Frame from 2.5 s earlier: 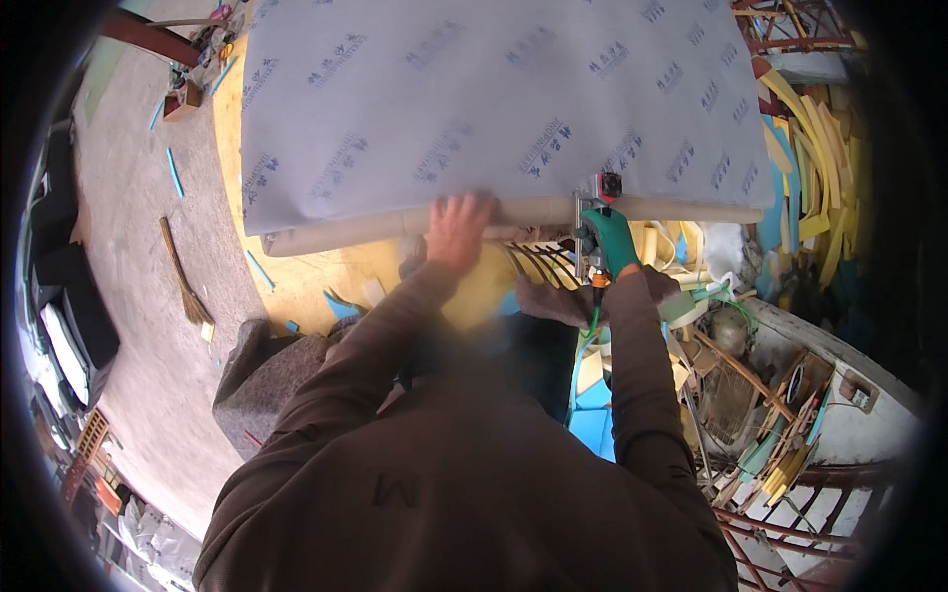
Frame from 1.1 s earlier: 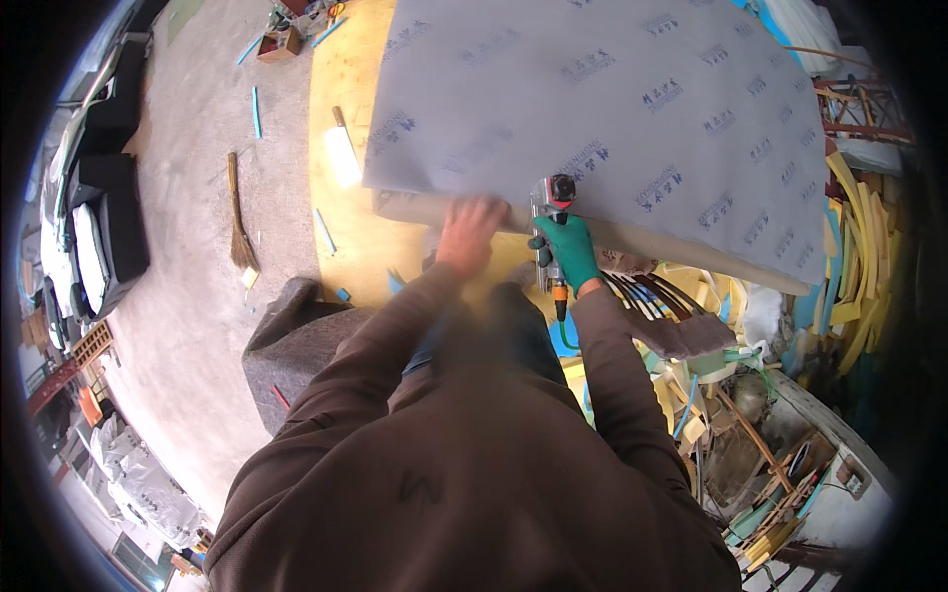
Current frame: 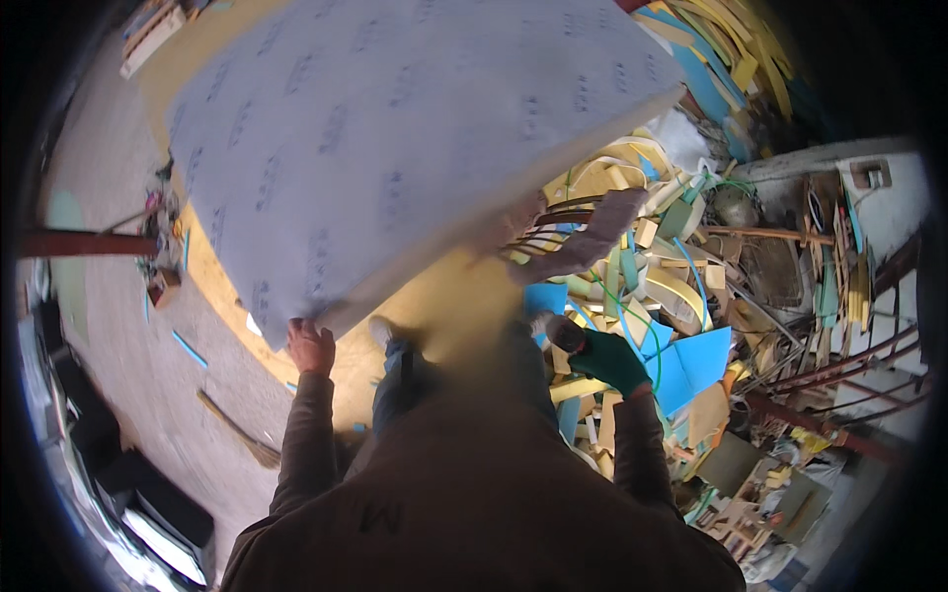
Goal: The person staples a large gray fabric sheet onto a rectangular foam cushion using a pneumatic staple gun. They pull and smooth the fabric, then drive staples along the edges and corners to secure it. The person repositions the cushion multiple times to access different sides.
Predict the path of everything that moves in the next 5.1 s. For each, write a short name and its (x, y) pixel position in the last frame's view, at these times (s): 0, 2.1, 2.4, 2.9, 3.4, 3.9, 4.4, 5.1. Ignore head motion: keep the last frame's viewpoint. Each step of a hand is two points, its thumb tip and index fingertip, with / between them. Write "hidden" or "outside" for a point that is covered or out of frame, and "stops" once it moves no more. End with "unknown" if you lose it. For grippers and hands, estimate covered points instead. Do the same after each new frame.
pneumatic staple gun: (567, 337) (839, 105) (813, 60) outside outside outside outside outside
left hand: (322, 333)/(312, 316) (609, 97)/(590, 80) (638, 86)/(618, 77) (603, 25)/(583, 20) outside outside outside (601, 24)/(589, 18)
right hand: (571, 358)/(572, 345) (840, 97)/(844, 95) (809, 59)/(811, 54) outside outside outside outside outside

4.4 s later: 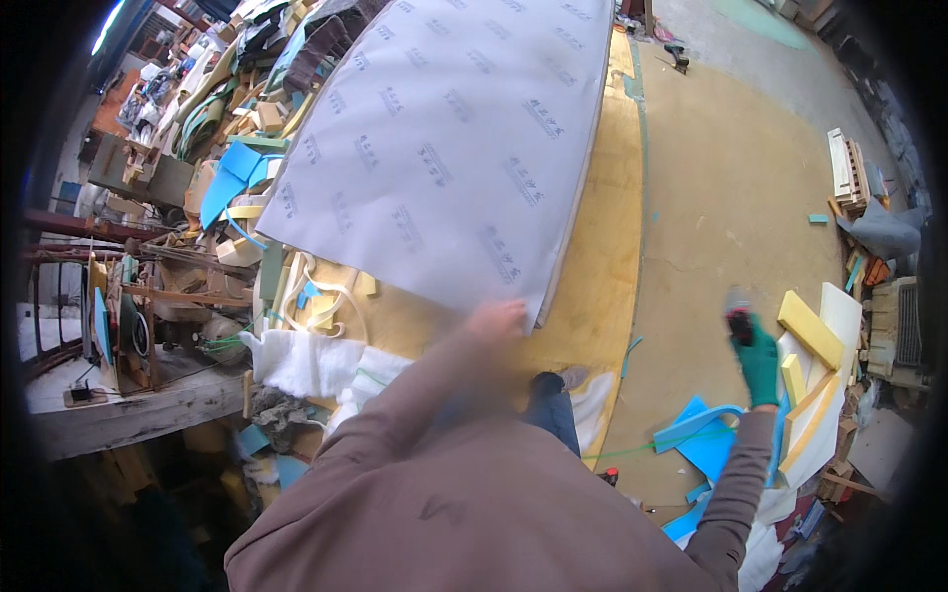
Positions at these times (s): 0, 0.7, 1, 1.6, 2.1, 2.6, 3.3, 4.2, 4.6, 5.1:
pneumatic staple gun: (739, 321) (461, 364) (452, 377) (429, 394) (416, 386) (401, 377) stops
gray printed fabric sheet: (452, 118) (452, 118) (452, 118) (436, 137) (446, 162) (464, 168) (450, 173) (459, 170) (456, 179) (453, 177)
left hand: (513, 337)/(518, 324) (363, 269)/(373, 249) (374, 269)/(381, 255) (374, 277)/(376, 273) (344, 266)/(349, 261) (275, 213)/(268, 213) (275, 210)/(274, 216) (265, 200)/(269, 204) (273, 220)/(273, 228) (276, 220)/(273, 230)
right hand: (734, 340)/(740, 330) (474, 383)/(479, 364) (442, 383)/(442, 373) (415, 402)/(418, 399) (387, 380)/(391, 376) (578, 315)/(578, 326) (611, 328)/(606, 332) (653, 316)/(647, 308) (623, 335)/(622, 334) (610, 325)/(613, 339)

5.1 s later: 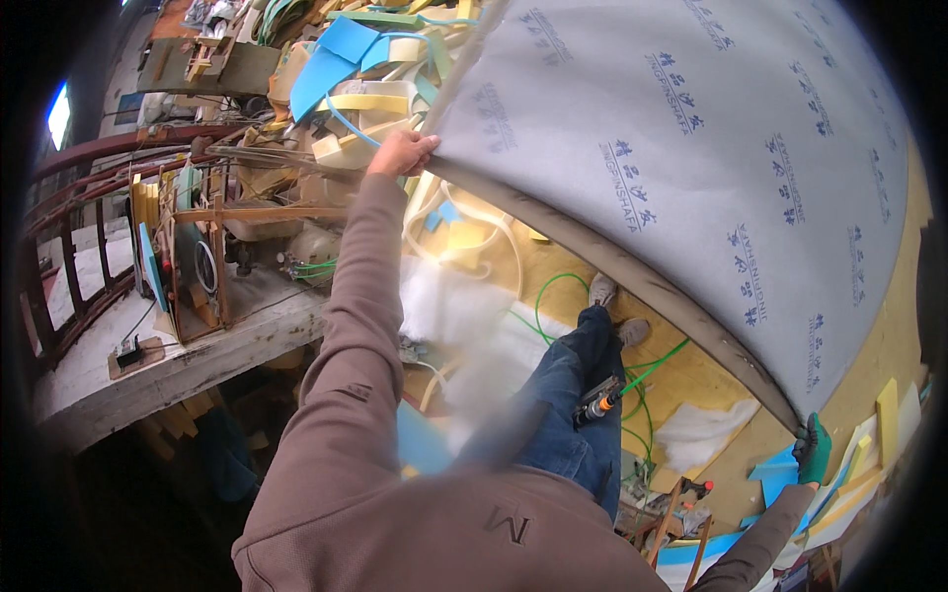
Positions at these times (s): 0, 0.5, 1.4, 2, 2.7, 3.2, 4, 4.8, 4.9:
pneumatic staple gun: (597, 401) (597, 401) (609, 408) (611, 295) (507, 184) (496, 184) stops
gray printed fabric sheet: (718, 148) (720, 137) (723, 132) (677, 71) (620, 37) (642, 46) (616, 39) (642, 50) (645, 50)
left hand: (438, 136)/(429, 151) (435, 143)/(428, 150) (443, 184)/(441, 152) (456, 192)/(455, 156) (470, 156)/(464, 153) (469, 152)/(472, 156) (466, 162)/(455, 160) stops
right hand: (815, 415)/(809, 426) (834, 419)/(831, 421) (584, 422)/(591, 413) (575, 316)/(580, 307) (481, 188)/(489, 190) stops

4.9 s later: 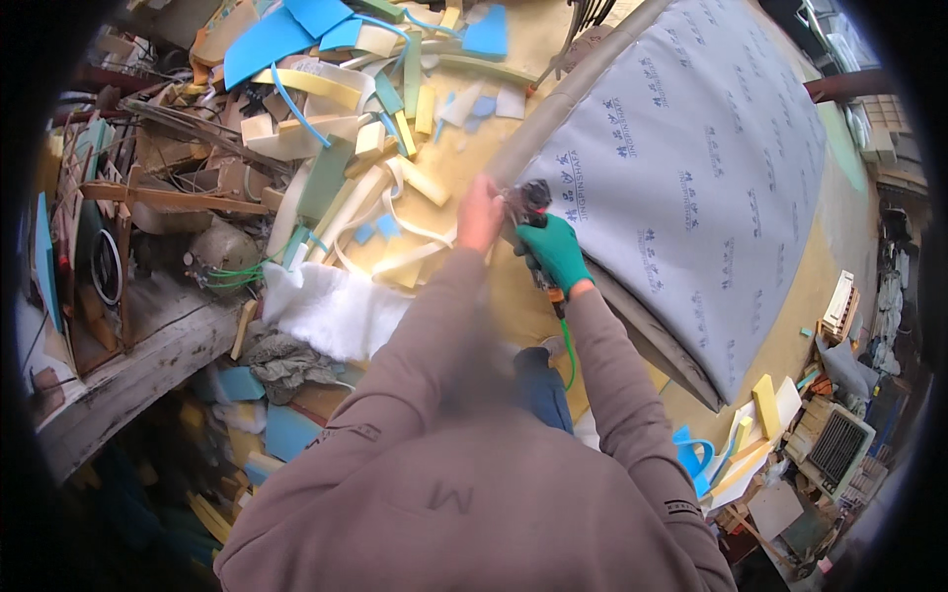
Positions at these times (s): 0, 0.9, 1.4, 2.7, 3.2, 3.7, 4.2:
pneumatic staple gun: (533, 226) (629, 443) (640, 456) (662, 448) (722, 422) (728, 420) (729, 415)
gray printed fabric sheet: (692, 178) (739, 254) (761, 293) (765, 319) (741, 292) (733, 297) (734, 304)
left hand: (499, 198)/(492, 191) (673, 344)/(687, 340) (706, 386)/(714, 383) (699, 399)/(716, 394) (692, 381)/(687, 380) (702, 379)/(696, 382) (708, 380)/(699, 392)
right hand: (527, 233)/(528, 235) (625, 445)/(623, 443) (637, 454)/(634, 451) (662, 449)/(659, 444) (719, 425)/(712, 424) (726, 421)/(717, 422) (727, 418)/(721, 416)

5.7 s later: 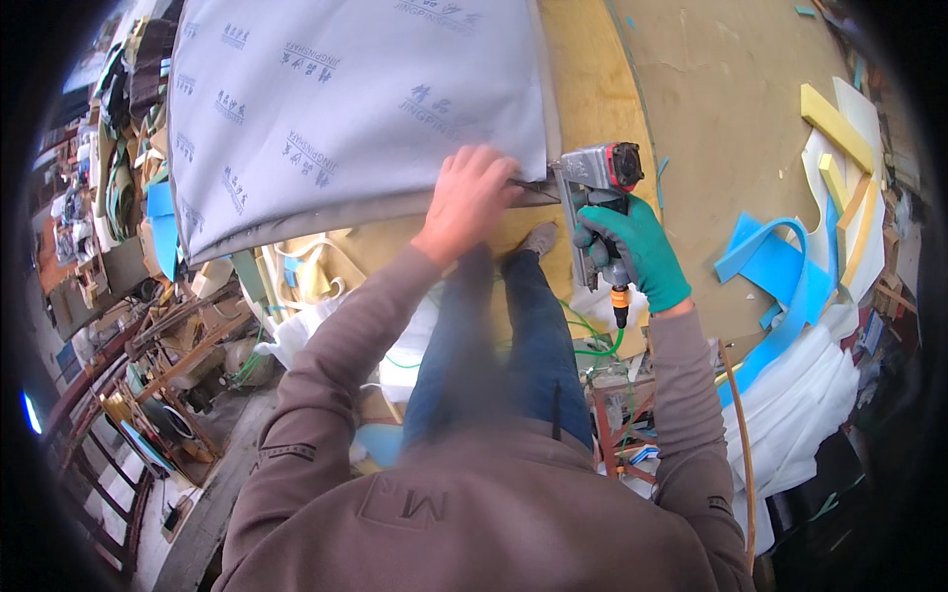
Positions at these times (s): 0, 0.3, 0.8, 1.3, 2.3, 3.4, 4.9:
pneumatic staple gun: (598, 207) (583, 206) (586, 198) (591, 196) (583, 213) (584, 210) (415, 226)
gray printed fabric sheet: (341, 67) (347, 57) (347, 57) (353, 56) (333, 72) (334, 83) (272, 86)
left hand: (508, 190)/(514, 171) (521, 195)/(522, 169) (514, 197)/(523, 173) (508, 193)/(527, 172) (526, 230)/(536, 193) (507, 180)/(513, 197) (302, 202)/(316, 209)
right hand: (588, 211)/(580, 214) (576, 215)/(568, 220) (598, 189)/(578, 202) (603, 188)/(578, 198) (568, 222)/(571, 224) (570, 221)/(577, 225) (392, 221)/(410, 217)

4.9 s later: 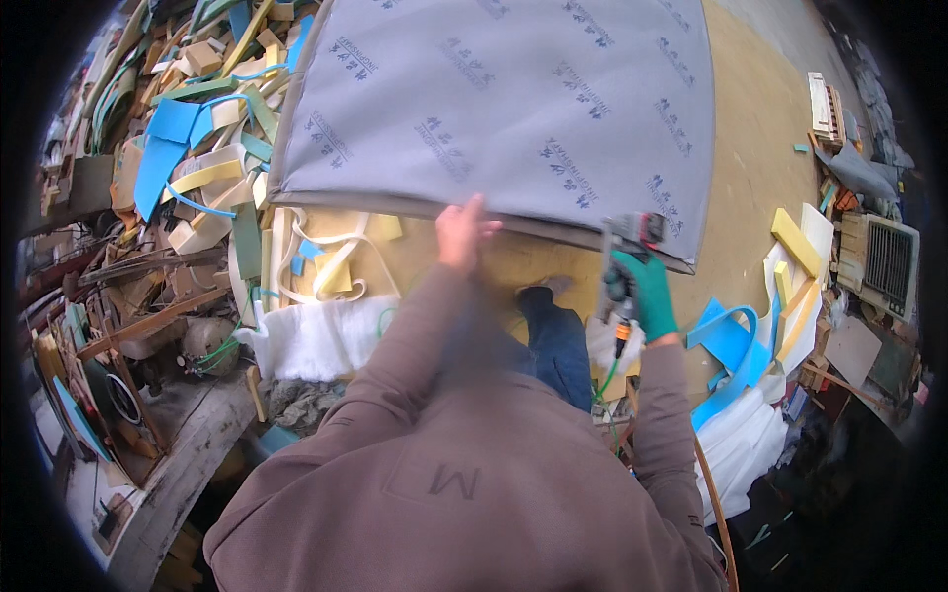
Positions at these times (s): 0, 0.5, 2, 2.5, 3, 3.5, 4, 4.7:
pneumatic staple gun: (628, 263) (516, 239) (518, 230) (510, 233) (504, 237) (598, 342) (622, 329) (649, 284)
gray printed fabric sheet: (504, 74) (500, 89) (502, 64) (501, 73) (494, 75) (531, 79) (546, 63) (547, 85)
left hand: (479, 196)/(477, 208) (482, 205)/(484, 222) (476, 216)/(478, 212) (469, 228)/(474, 222) (462, 234)/(475, 217) (585, 242)/(591, 231) (585, 237)/(592, 233) (596, 232)/(602, 222)
right hand: (617, 254)/(612, 255) (501, 237)/(501, 243) (501, 231)/(500, 241) (493, 233)/(493, 239) (484, 245)/(489, 242) (584, 331)/(582, 335) (611, 327)/(608, 329) (638, 277)/(636, 280)

